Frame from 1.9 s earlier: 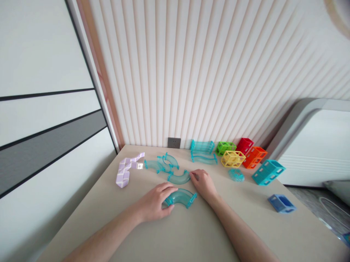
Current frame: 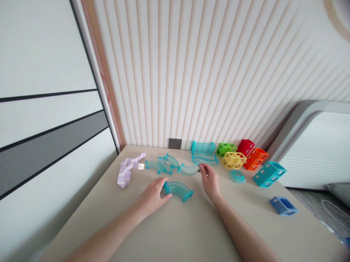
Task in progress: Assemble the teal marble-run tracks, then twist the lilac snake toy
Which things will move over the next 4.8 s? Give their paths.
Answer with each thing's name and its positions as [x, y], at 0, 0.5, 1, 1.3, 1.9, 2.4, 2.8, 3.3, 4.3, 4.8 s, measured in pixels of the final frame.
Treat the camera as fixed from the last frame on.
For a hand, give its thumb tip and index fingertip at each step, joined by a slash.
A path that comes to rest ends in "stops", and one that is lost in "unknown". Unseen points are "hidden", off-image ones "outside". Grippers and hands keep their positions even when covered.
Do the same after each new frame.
teal curved track piece: [189, 170] [194, 188] [190, 219] [191, 221] [179, 183] stops
left hand: [168, 193]/[170, 181] [167, 188]/[172, 174] [174, 208]/[182, 191] [175, 215]/[180, 191] [168, 187]/[165, 178] [170, 189]/[166, 179] [168, 191]/[167, 178] [168, 190]/[167, 176] [169, 190]/[165, 183] [168, 190]/[165, 184]
right hand: [201, 165]/[198, 165] [199, 168]/[197, 166] [184, 192]/[178, 178] [182, 195]/[177, 176] [199, 176]/[190, 178] [183, 198]/[184, 183] [185, 195]/[185, 183] [184, 195]/[185, 182] [184, 196]/[187, 180] [185, 194]/[189, 179]

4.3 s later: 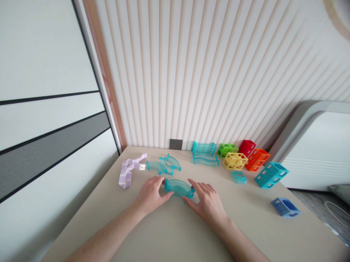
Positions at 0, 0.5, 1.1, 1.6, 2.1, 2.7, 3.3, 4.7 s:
teal curved track stack: [179, 190] [179, 190] [180, 190] [179, 190] [179, 190] [179, 189] [180, 187] [214, 172]
teal curved track piece: [180, 186] [180, 185] [180, 186] [180, 186] [180, 185] [180, 184] [181, 182] [215, 169]
right hand: [185, 197]/[188, 180] [186, 195]/[190, 180] [185, 197]/[190, 178] [186, 198]/[189, 178] [187, 199]/[188, 177] [188, 196]/[189, 176] [189, 193]/[191, 174] [220, 176]/[228, 164]

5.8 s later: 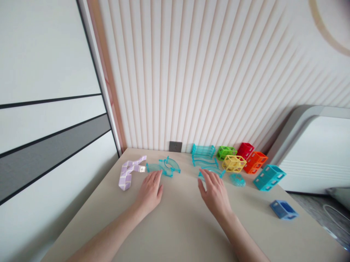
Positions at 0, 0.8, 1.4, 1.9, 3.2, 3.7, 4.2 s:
teal curved track piece: [154, 167] [161, 176] [170, 187] [175, 197] [173, 196] stops
teal curved track piece: [165, 169] [165, 169] [167, 175] [172, 176] [175, 175] [177, 174] [174, 184]
teal curved track piece: [173, 164] [173, 164] [172, 167] [176, 167] [172, 173] stops
left hand: [160, 184]/[163, 171] [157, 184]/[161, 175] [163, 190]/[170, 183] [169, 200]/[177, 192] [171, 196]/[173, 183] [165, 183]/[165, 167] [167, 192]/[167, 181]
right hand: [201, 180]/[200, 169] [175, 185]/[169, 176] [180, 183]/[173, 174] [183, 182]/[176, 174] [188, 172]/[185, 178] [191, 173]/[186, 181] [183, 186]/[181, 184]

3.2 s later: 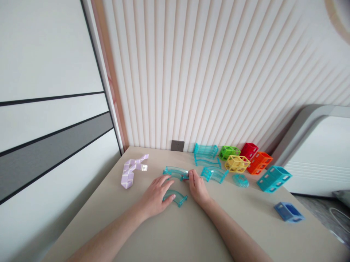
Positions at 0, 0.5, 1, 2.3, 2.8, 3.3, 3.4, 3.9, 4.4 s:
teal curved track piece: [175, 195] [174, 197] [174, 196] [175, 188] stops
teal curved track piece: [177, 174] [180, 173] [176, 183] stops
left hand: [173, 195]/[175, 182] [167, 182]/[167, 166] [169, 191]/[169, 180] [169, 193]/[168, 179] [168, 192]/[164, 184] [167, 190]/[161, 187] stops
right hand: [190, 172]/[188, 178] [193, 173]/[188, 180] [185, 185]/[183, 183] [182, 190]/[182, 176] [182, 191]/[184, 177] [182, 191]/[185, 175] stops

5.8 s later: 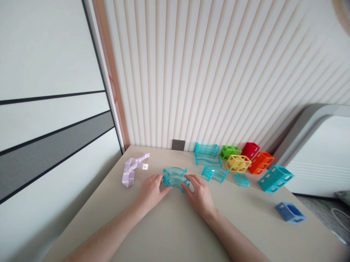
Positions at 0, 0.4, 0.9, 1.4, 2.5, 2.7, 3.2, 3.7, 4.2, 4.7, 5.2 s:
teal curved track piece: [175, 171] [175, 171] [175, 171] [175, 171] [175, 171] [177, 172] [184, 168] [177, 176] stops
right hand: [184, 183]/[183, 176] [183, 187]/[182, 177] [184, 189]/[185, 176] [184, 188]/[187, 174] [193, 182]/[183, 171] [192, 181]/[185, 173] [191, 175]/[191, 172] [186, 182]/[185, 178] [186, 183]/[184, 178] [185, 184]/[184, 178] [183, 186]/[185, 173]

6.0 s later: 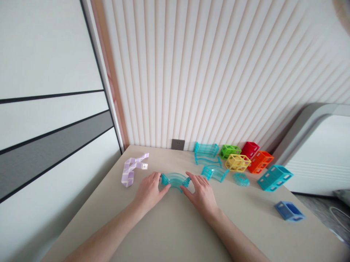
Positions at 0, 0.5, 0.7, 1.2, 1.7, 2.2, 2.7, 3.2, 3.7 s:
teal curved track piece: [175, 183] [175, 183] [175, 183] [176, 183] [175, 183] [176, 182] [197, 185] [218, 189] [216, 189]
teal curved track piece: [176, 180] [175, 181] [176, 181] [176, 180] [176, 180] [176, 179] [197, 182] [218, 186] [217, 185]
teal curved track piece: [176, 177] [176, 177] [176, 177] [176, 177] [176, 176] [176, 176] [198, 179] [219, 183] [218, 182]
left hand: [167, 183]/[162, 181] [167, 185]/[161, 183] [167, 186]/[161, 184] [167, 188]/[161, 184] [167, 186]/[162, 183] [167, 187]/[162, 184] [191, 192]/[184, 187] [212, 194]/[204, 187] [196, 187]/[192, 179]
right hand: [183, 186]/[186, 173] [183, 186]/[187, 171] [183, 186]/[188, 171] [184, 189]/[188, 172] [183, 187]/[187, 184] [184, 187]/[187, 185] [207, 192]/[210, 189] [229, 195]/[230, 191] [232, 202]/[236, 190]

